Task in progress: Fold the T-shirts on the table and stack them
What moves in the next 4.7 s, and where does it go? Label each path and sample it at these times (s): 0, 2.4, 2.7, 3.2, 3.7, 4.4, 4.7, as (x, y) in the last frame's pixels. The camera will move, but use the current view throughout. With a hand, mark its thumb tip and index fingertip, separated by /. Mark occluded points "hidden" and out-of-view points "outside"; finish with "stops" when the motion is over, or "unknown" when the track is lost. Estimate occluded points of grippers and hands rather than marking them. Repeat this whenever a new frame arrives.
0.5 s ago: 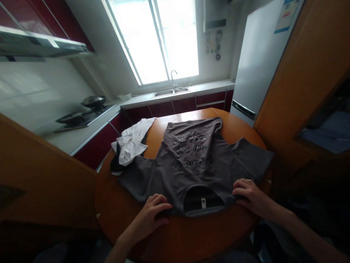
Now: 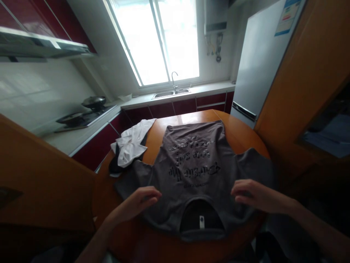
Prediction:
dark gray printed T-shirt: (194, 169) (196, 167) (193, 157) (192, 153) stops
right hand: (236, 199)/(235, 200) (213, 116)/(213, 115) (209, 114)/(210, 114) (203, 118)/(209, 115) (197, 137)/(193, 132) (203, 184)/(199, 169) (217, 149)/(220, 141)

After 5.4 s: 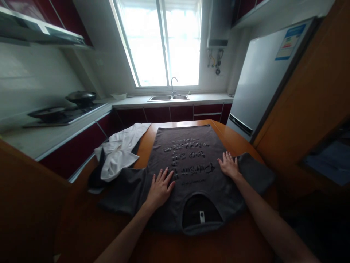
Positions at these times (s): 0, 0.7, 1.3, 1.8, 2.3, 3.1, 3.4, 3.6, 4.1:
right hand: (219, 158)/(224, 152) (208, 170)/(210, 161) (209, 170)/(210, 163) (209, 170)/(210, 163) (209, 170)/(211, 163) (210, 170)/(210, 163) (210, 170)/(211, 163) (210, 170)/(211, 163) (184, 172)/(181, 168)

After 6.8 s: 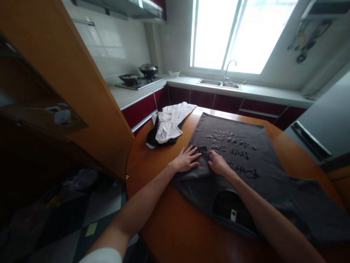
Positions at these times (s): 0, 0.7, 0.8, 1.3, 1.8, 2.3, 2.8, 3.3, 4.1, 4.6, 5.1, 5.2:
left hand: (199, 164)/(202, 154) (184, 148)/(190, 143) (187, 149)/(194, 144) (196, 156)/(197, 147) (202, 166)/(204, 155) (207, 155)/(205, 146) (208, 156)/(207, 147) (194, 166)/(198, 157) (237, 177)/(244, 167) (264, 197)/(272, 191) stops
right hand: (209, 161)/(208, 153) (205, 147)/(205, 143) (206, 147)/(206, 143) (199, 164)/(200, 153) (230, 198)/(228, 184) (265, 215)/(260, 202) (269, 219)/(263, 208) (269, 222)/(265, 211) (268, 218)/(261, 208) (275, 222)/(277, 208) (273, 206)/(284, 198) (272, 208)/(283, 200)

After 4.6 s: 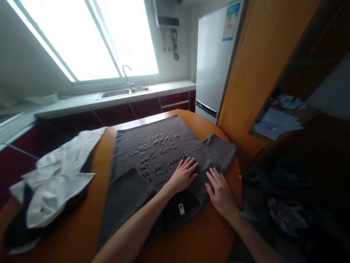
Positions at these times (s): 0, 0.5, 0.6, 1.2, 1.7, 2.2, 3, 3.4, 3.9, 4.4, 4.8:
left hand: (197, 174)/(199, 164) (196, 174)/(199, 165) (196, 174)/(199, 165) (196, 174)/(198, 165) (192, 166)/(195, 159) (189, 163)/(192, 160) (185, 163)/(188, 157) (188, 165)/(190, 157) (154, 151)/(157, 143) (127, 181)/(127, 174) (112, 185)/(116, 177)
right hand: (208, 185)/(206, 173) (203, 175)/(207, 162) (204, 177)/(208, 164) (234, 144)/(232, 147) (223, 142)/(220, 137) (210, 141)/(204, 140) (199, 145)/(200, 138) (194, 150)/(197, 142) (193, 149)/(193, 141) (191, 150)/(193, 142) (194, 149)/(197, 141)

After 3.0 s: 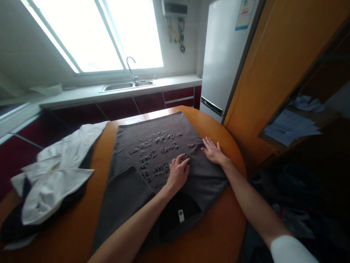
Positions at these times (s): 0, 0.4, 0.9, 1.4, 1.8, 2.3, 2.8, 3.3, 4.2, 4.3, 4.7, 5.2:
left hand: (187, 165)/(190, 159) (190, 168)/(192, 159) (153, 153)/(158, 143) (125, 181)/(125, 173) (109, 185)/(114, 176) (124, 186)/(122, 174) (145, 192)/(141, 176) (150, 193)/(145, 177) (147, 190)/(142, 176) (147, 189)/(142, 176) (145, 190)/(145, 176) (129, 252)/(136, 242)
right hand: (202, 146)/(204, 138) (197, 151)/(200, 142) (196, 150)/(196, 142) (194, 151)/(197, 142) (197, 150)/(201, 141) (193, 154)/(194, 145) (189, 159)/(189, 149) (184, 170)/(183, 156) unknown

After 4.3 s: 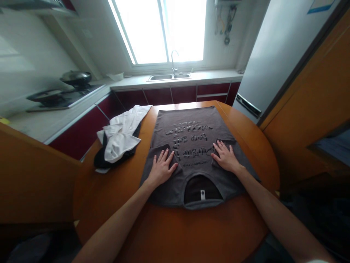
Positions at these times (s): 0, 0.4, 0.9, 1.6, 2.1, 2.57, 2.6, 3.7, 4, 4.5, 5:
dark gray printed T-shirt: (193, 149) (193, 149) (193, 149) (194, 151) (193, 151) (193, 151) (194, 151) (193, 172) (192, 157) (190, 149) (190, 145)
left hand: (176, 164)/(173, 152) (176, 163)/(177, 152) (162, 200)/(167, 196) (142, 204)/(153, 199) (137, 202)/(151, 193) (140, 203)/(149, 198) (140, 202)/(148, 199) (127, 215)/(135, 212) (134, 171)/(135, 168) (143, 155)/(143, 154) (148, 147)/(148, 146)
right hand: (213, 154)/(213, 145) (217, 156)/(214, 146) (240, 183)/(234, 178) (251, 187)/(238, 184) (258, 185)/(248, 179) (258, 185)/(250, 182) (259, 186)/(250, 182) (270, 194)/(261, 192) (247, 155)/(243, 153) (232, 141)/(232, 142) (228, 137)/(228, 137)

